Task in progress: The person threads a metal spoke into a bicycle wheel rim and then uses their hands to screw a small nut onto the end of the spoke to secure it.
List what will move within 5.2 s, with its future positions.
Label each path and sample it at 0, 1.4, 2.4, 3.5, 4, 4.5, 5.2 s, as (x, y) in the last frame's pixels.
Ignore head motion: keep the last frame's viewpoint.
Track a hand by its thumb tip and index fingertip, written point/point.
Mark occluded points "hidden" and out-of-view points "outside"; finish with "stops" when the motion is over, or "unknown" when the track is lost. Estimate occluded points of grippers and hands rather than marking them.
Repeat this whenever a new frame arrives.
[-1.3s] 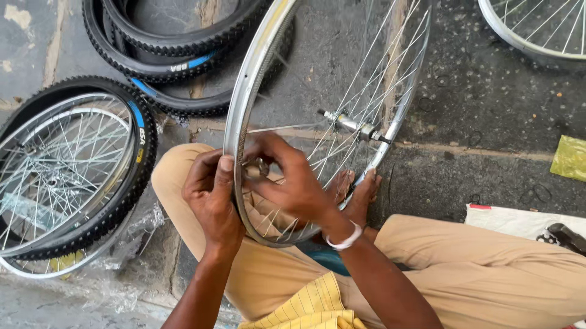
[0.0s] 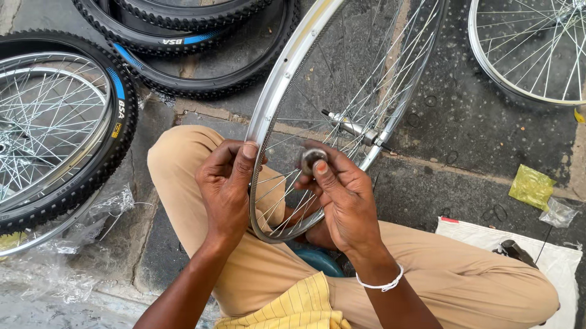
silver spoked bicycle wheel: (352, 127) (367, 124) stops
small round metal spoke wrench: (313, 161) (293, 162) (280, 163) (266, 152) (267, 146) (273, 150) (284, 161)
left hand: (250, 147)/(261, 155) (248, 146)/(270, 130) (243, 144)/(267, 131) (241, 148)/(246, 145) (243, 146)/(248, 147) (245, 144)/(247, 139) (260, 152)/(265, 173)
right hand: (322, 163)/(308, 147) (290, 179)/(301, 163) (278, 182)/(292, 153) (268, 160)/(273, 128) (265, 167)/(266, 134) (269, 171)/(269, 145) (291, 176)/(289, 151)

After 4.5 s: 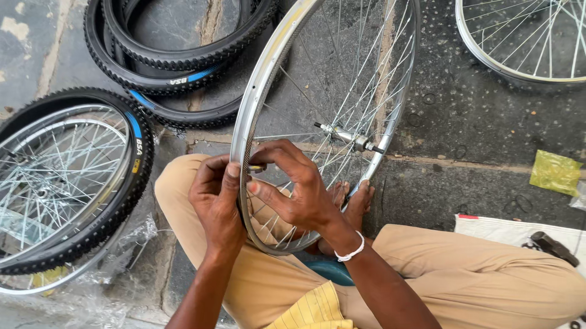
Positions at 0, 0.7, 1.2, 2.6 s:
small round metal spoke wrench: (257, 168) (270, 178) (270, 180) (282, 166)
left hand: (232, 165)/(237, 161) (248, 171)/(256, 191) (244, 172)/(252, 172) (242, 167)/(250, 190)
right hand: (256, 187)/(253, 164) (277, 190)/(274, 168) (270, 187)/(272, 155) (275, 182)/(282, 159)

